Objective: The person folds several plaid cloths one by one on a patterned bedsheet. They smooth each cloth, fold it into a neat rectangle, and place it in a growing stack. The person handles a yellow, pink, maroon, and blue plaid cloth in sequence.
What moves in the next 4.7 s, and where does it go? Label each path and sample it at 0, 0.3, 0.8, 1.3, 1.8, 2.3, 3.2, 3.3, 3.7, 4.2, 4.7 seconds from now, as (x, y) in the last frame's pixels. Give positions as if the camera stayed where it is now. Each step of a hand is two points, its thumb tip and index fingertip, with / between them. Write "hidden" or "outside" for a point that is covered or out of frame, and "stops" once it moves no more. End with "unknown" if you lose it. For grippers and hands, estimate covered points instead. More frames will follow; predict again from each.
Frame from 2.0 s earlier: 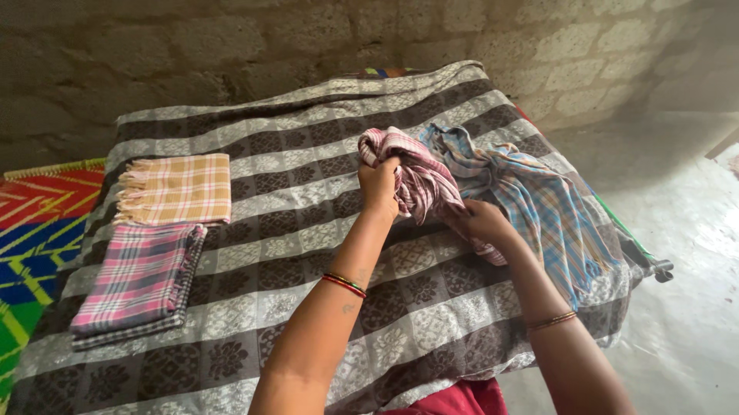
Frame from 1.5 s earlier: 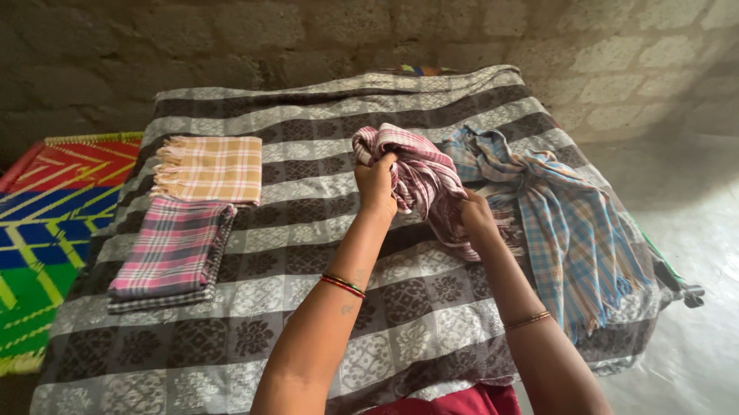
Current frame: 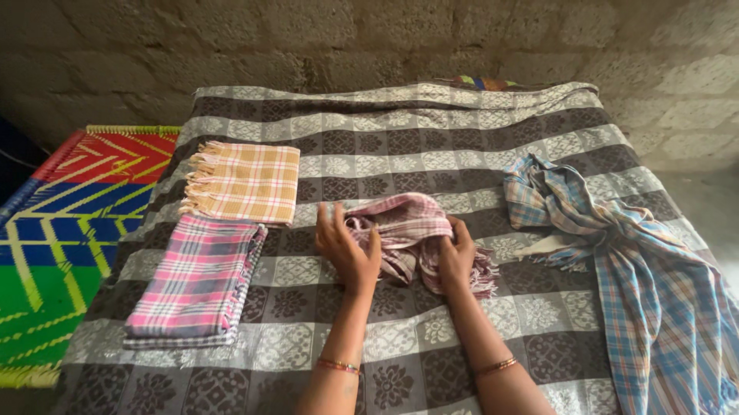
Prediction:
maroon and white plaid cloth: (404, 236) (405, 240) (403, 245) (390, 247) (377, 242) (375, 242) (372, 242) (372, 242) (376, 243) (416, 252) (417, 250)
left hand: (373, 227)/(337, 206) (410, 252)/(412, 228) (384, 241)/(381, 236) (327, 230)/(330, 219) (416, 247)/(417, 216) (397, 250)/(395, 242) (395, 245)/(402, 221) (401, 241)/(413, 221) (418, 248)/(431, 235) (408, 240)/(407, 235) (410, 236)/(410, 234)
right hand: (445, 237)/(443, 221) (438, 245)/(435, 223) (425, 248)/(428, 233) (441, 234)/(445, 231) (434, 244)/(435, 233) (432, 241)/(432, 240) (425, 243)/(426, 238) (417, 251)/(416, 244) (431, 248)/(432, 242) (489, 220)/(491, 218) (479, 223)/(478, 222)

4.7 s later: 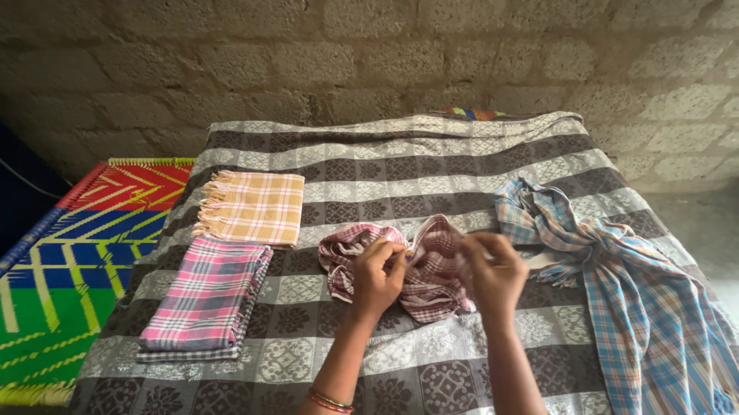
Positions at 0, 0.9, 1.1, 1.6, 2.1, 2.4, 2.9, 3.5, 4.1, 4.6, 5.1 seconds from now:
maroon and white plaid cloth: (409, 267) (417, 274) (418, 275) (421, 287) (422, 291) (427, 288) (424, 281) (431, 275) (417, 289) (413, 292) (425, 304)
left hand: (402, 255)/(402, 253) (399, 263)/(401, 258) (403, 263)/(403, 261) (422, 263)/(423, 258) (426, 263)/(425, 260) (423, 274)/(421, 261) (400, 269)/(396, 259) (384, 242)/(384, 245) (422, 236)/(422, 230) (413, 237)/(420, 238) (442, 255)/(443, 249)
right hand: (465, 242)/(464, 240) (502, 238)/(500, 230) (517, 236)/(514, 230) (438, 264)/(435, 257) (434, 268)/(440, 262) (449, 258)/(453, 253) (488, 247)/(491, 239) (503, 243)/(509, 238) (479, 251)/(484, 244) (484, 251)/(490, 246) (454, 269)/(454, 249)

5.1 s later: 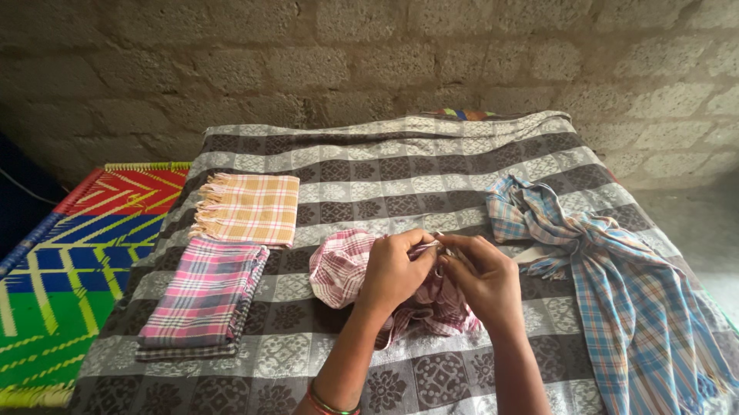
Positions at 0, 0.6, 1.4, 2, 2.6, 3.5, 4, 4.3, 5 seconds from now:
maroon and white plaid cloth: (418, 295) (422, 290) (450, 283) (472, 280) (472, 286) (415, 298) (420, 303) (429, 291) (420, 289)
left hand: (433, 248)/(434, 242) (421, 250)/(413, 248) (384, 250)/(366, 245) (340, 232)/(335, 229) (311, 226)/(304, 223) (421, 245)/(422, 235) (437, 254)/(435, 237) (421, 259)/(418, 241) (405, 252)/(393, 251)
right hand: (445, 260)/(445, 241) (469, 248)/(473, 239) (565, 231)/(570, 222) (655, 239)/(666, 229) (690, 247)/(696, 244) (458, 252)/(463, 242) (453, 264)/(457, 247) (485, 232)/(489, 219) (459, 217)/(461, 193)

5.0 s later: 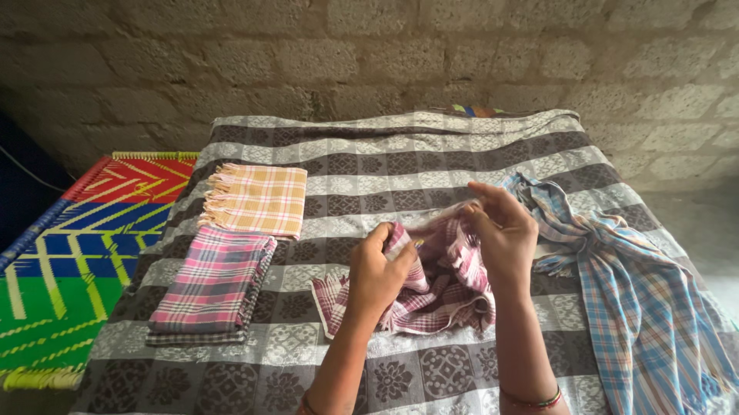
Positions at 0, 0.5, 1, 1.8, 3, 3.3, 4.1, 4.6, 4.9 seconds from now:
maroon and white plaid cloth: (427, 281) (424, 290) (422, 283) (423, 291) (425, 294) (430, 287) (453, 286) (480, 269) (457, 253)
left hand: (414, 244)/(401, 243) (422, 248)/(417, 234) (406, 250)/(425, 235) (428, 243)/(428, 233) (421, 261)/(435, 242) (415, 264)/(424, 248) (406, 247)/(405, 234) (411, 253)/(407, 256) (421, 264)/(430, 249)
right hand: (468, 211)/(471, 187) (426, 240)/(429, 236) (440, 237)/(440, 237) (447, 241)/(451, 223) (446, 256)/(447, 236) (477, 257)/(483, 236) (575, 269)/(583, 254) (616, 197)/(622, 185) (541, 142)/(543, 134)

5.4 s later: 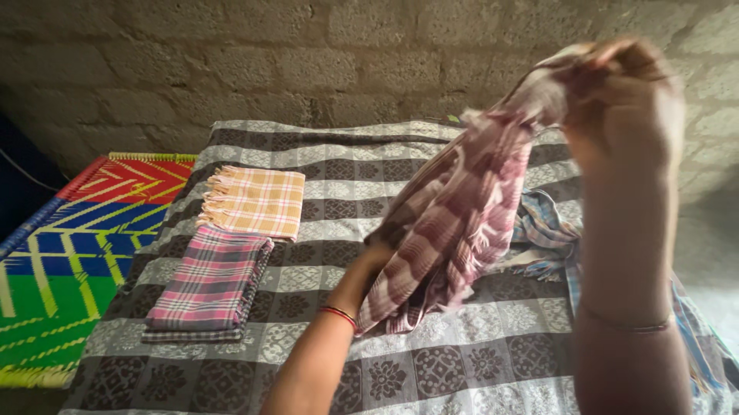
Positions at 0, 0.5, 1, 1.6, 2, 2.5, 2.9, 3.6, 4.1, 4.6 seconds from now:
maroon and white plaid cloth: (460, 213) (446, 193) (446, 138) (455, 205) (453, 225) (447, 229) (426, 233) (409, 231) stops
left hand: (414, 254)/(415, 244) (309, 171)/(302, 159) (277, 122)/(267, 119) (322, 216)/(315, 212) (328, 236)/(317, 236) (302, 209)/(299, 213) (354, 225)/(359, 214) (396, 233)/(407, 231) (393, 233)/(405, 228) (387, 225)/(400, 231)
right hand: (582, 81)/(602, 67) (656, 89)/(662, 71) (675, 85)/(670, 67) (624, 160)/(615, 152) (605, 194)/(594, 186) (583, 191)/(571, 185) (506, 185)/(500, 180) (409, 222)/(412, 213) (403, 227)/(410, 215) (414, 228)/(410, 220)

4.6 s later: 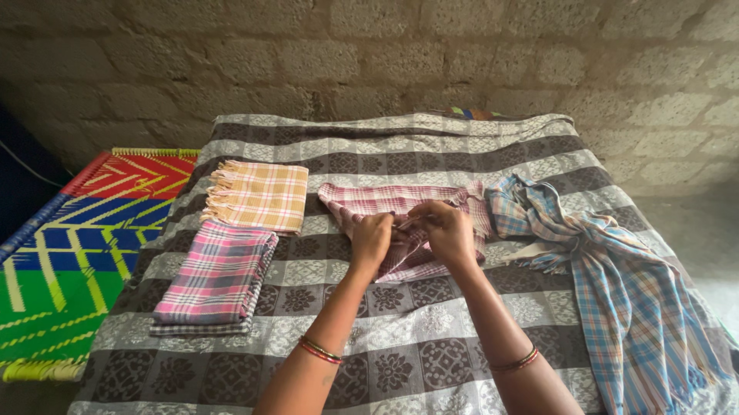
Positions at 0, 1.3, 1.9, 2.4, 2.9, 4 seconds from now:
maroon and white plaid cloth: (409, 228) (415, 228) (415, 218) (422, 215) (424, 223) (422, 197)
left hand: (389, 218)/(402, 224) (384, 226)/(375, 215) (361, 196)/(358, 193) (362, 182)/(365, 181) (378, 206)/(376, 201) (352, 142)/(355, 144)
right hand: (416, 220)/(412, 212) (449, 207)/(445, 197) (484, 195)/(482, 181) (503, 187)/(504, 174) (502, 192)/(502, 178) (538, 166)/(522, 147)

